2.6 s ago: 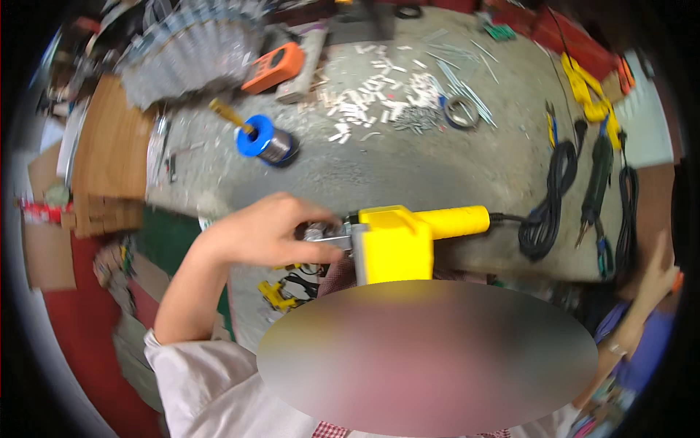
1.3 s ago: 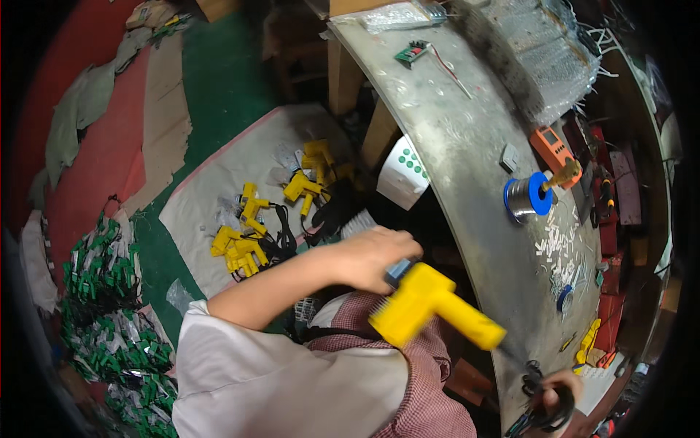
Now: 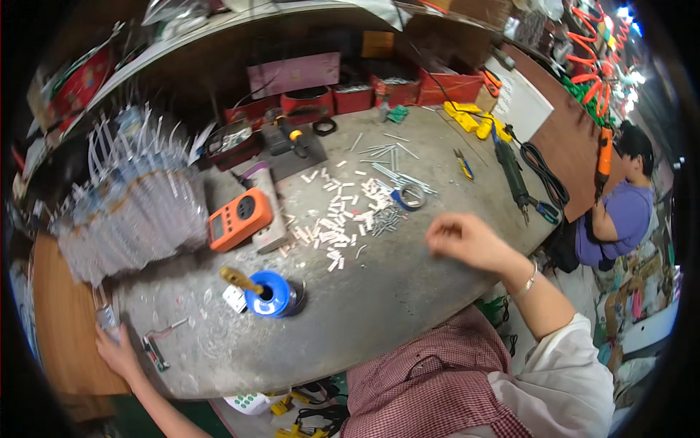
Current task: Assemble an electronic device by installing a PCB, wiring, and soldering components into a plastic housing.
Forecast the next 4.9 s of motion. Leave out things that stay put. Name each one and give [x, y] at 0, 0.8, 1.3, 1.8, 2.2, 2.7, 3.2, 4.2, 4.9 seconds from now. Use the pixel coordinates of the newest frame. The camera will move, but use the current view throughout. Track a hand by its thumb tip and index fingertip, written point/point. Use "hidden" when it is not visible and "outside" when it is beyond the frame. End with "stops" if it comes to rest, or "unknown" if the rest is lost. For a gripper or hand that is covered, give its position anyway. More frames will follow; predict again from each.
metal heating plate in bubble wrap: [107, 319] [382, 315] [385, 307] [392, 288] [387, 306] [406, 286] stops
black plastic ring: [324, 127] [346, 128] [460, 246] [439, 261] [439, 267] [439, 274] stops
yellow plastic housing half: [464, 115] [464, 115] [464, 115] [464, 115] [464, 115] [462, 112] [427, 160] [324, 255] [398, 240]
long silver screw: hidden hidden hidden hidden hidden hidden hidden [384, 156] [451, 212]
left hand: [118, 329]/[95, 323] [440, 327]/[424, 269] [412, 314]/[407, 261] [434, 307]/[423, 248] [438, 313]/[431, 267] [456, 300]/[431, 251] [401, 286]/[406, 238] [308, 276]/[312, 248] [424, 268]/[384, 244]
right hand: [427, 251]/[422, 248] [352, 140]/[351, 134] [464, 253]/[457, 252] [450, 277]/[440, 267] [460, 166]/[459, 165] [463, 130]/[467, 125] [456, 191]/[454, 179] [396, 156]/[397, 150] [465, 206]/[451, 196]

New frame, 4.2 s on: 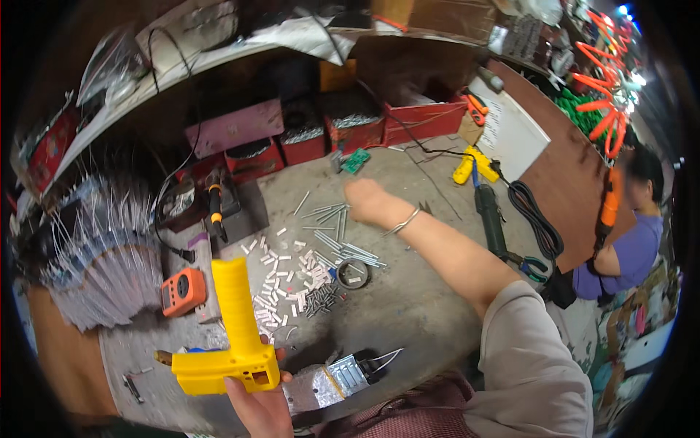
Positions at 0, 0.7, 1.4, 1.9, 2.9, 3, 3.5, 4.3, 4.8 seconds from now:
yellow plastic housing half: [235, 350] [297, 365] [313, 375] [363, 357] [393, 351] [397, 348] [392, 347] [386, 347] [387, 351]
long silver screw: [341, 208] [348, 341] [339, 378] [342, 386] hidden hidden hidden hidden hidden
dark green electric screwdriver: [489, 219] [489, 219] [489, 219] [489, 219] [489, 219] [491, 225] [488, 273] [464, 298] [463, 295]
left hand: [218, 370]/[233, 336] [327, 380]/[296, 344] [337, 377]/[304, 354] [374, 403]/[346, 342] [377, 391]/[394, 348] [378, 388]/[389, 346] [376, 386]/[383, 335] [380, 380]/[387, 338] [378, 380]/[382, 337]
right hand: [355, 208]/[358, 199] [364, 338]/[352, 321] [361, 359]/[379, 341] [410, 343]/[388, 325] [447, 303]/[446, 274] [479, 245]/[492, 214] [512, 235]/[476, 236] [504, 262]/[474, 266] [501, 257]/[468, 262]

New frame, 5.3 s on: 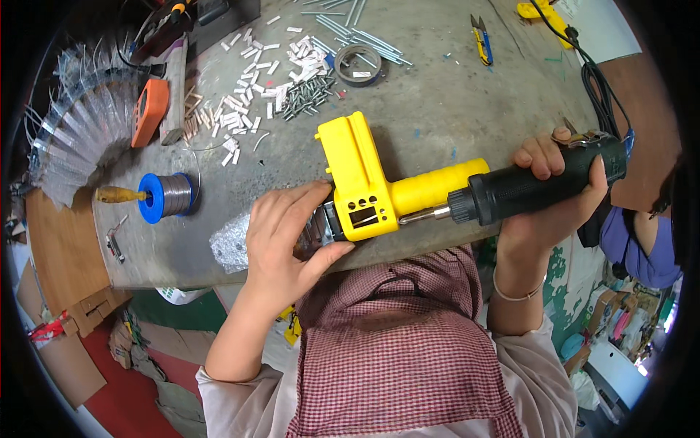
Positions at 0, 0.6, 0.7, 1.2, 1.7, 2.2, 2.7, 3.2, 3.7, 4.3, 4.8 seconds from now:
metal heating plate in bubble wrap: [254, 238] [252, 240] [251, 241] [254, 244] [256, 241] [283, 250] [255, 224] [233, 235] stops
black plastic ring: [332, 220] [336, 223] [334, 224] [345, 222] [353, 212] [320, 236] [288, 205] stops
yellow plastic housing half: [377, 192] [379, 193] [377, 194] [392, 189] [402, 180] [382, 219] [336, 196] [347, 191] stops
dark green electric screwdriver: [534, 184] [529, 191] [526, 194] [528, 195] [540, 181] [559, 83] [555, 76] stops
coiled black power cord: [602, 99] [602, 99] [602, 99] [602, 99] [602, 99] [602, 99] [604, 114] [623, 63] [527, 77] [523, 86] [519, 84]
left hand: [352, 247]/[323, 190] [349, 252]/[323, 192] [350, 253]/[322, 194] [360, 252]/[329, 190] [367, 248]/[333, 185] [307, 278]/[309, 218] [266, 232]/[264, 192] [483, 345]/[516, 223] [392, 265]/[384, 262] [354, 268]/[345, 224] [338, 270]/[340, 252]
right hand: [601, 162]/[565, 136] [597, 174]/[566, 152] [595, 177]/[566, 156] [600, 184]/[573, 162] [600, 163]/[573, 144] [556, 95]/[566, 81] [605, 153]/[619, 143] [650, 158]/[612, 108] [484, 192]/[491, 146] [399, 239]/[398, 232] [379, 255]/[382, 245]

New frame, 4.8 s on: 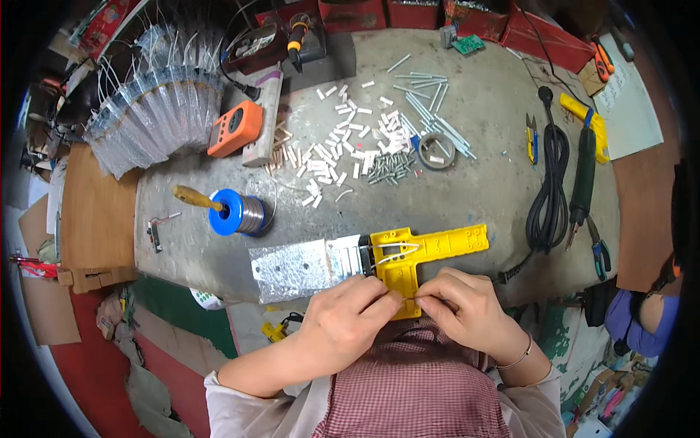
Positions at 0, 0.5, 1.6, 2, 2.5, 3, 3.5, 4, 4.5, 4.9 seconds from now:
green circuit board with heatsink and wires: [468, 45] [468, 45] [447, 202] [473, 303] [461, 265] [452, 260] [490, 251] [463, 271] [427, 273] [394, 277]
left hand: [387, 314]/[396, 299] [347, 279]/[351, 259] [422, 264]/[418, 206] [430, 371]/[430, 323] [389, 283]/[391, 281] [395, 286]/[397, 293] [373, 237]/[382, 216] [370, 281]/[365, 237] [382, 248]/[388, 216] [381, 251]/[393, 241]
right hand: [421, 307]/[425, 300] [501, 201]/[487, 185] [461, 285]/[477, 221] [468, 326]/[472, 315] [467, 282]/[464, 281] [465, 269]/[460, 274] [512, 256]/[504, 260] [499, 265]/[490, 272] [471, 273]/[469, 275] [458, 284]/[460, 277]

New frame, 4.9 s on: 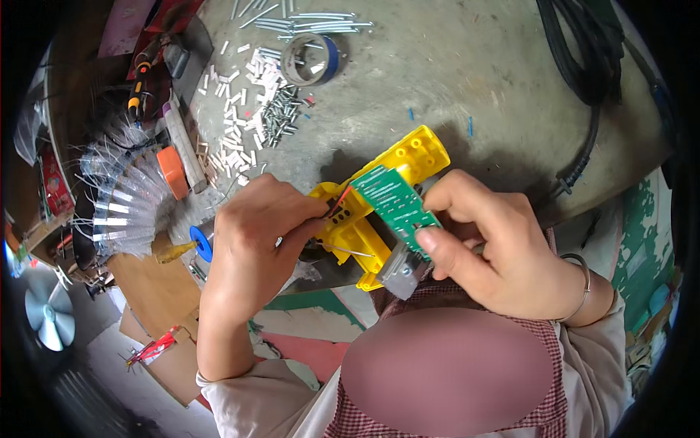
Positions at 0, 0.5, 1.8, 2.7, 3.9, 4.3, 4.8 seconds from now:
green circuit board with heatsink and wires: [398, 208] [342, 236] [325, 246] [326, 245] [364, 231] [361, 221] [349, 221]
left hand: [314, 220]/[317, 205] [293, 242]/[299, 225] [278, 264]/[292, 239] [277, 262]/[295, 229] [343, 247]/[320, 238] [322, 205]/[308, 196] [341, 238]/[317, 237]
right hand: [426, 234]/[431, 218] [404, 262]/[393, 224] [402, 282]/[381, 217] [405, 283]/[382, 225] [405, 251]/[377, 215] [394, 246]/[371, 205] [382, 234]/[368, 194]

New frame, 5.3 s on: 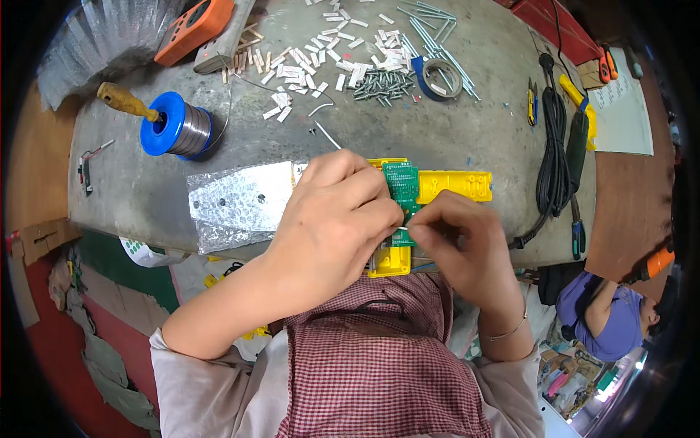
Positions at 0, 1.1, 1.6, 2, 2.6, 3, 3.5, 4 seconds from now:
black and orange soldering iron: outside outside outside [605, 56] [512, 140] [512, 140] [515, 143] [518, 142]
left hand: [380, 229]/[391, 216] [378, 233]/[379, 227] [381, 220]/[381, 215] stops
right hand: [415, 232]/[419, 229] outside outside unknown

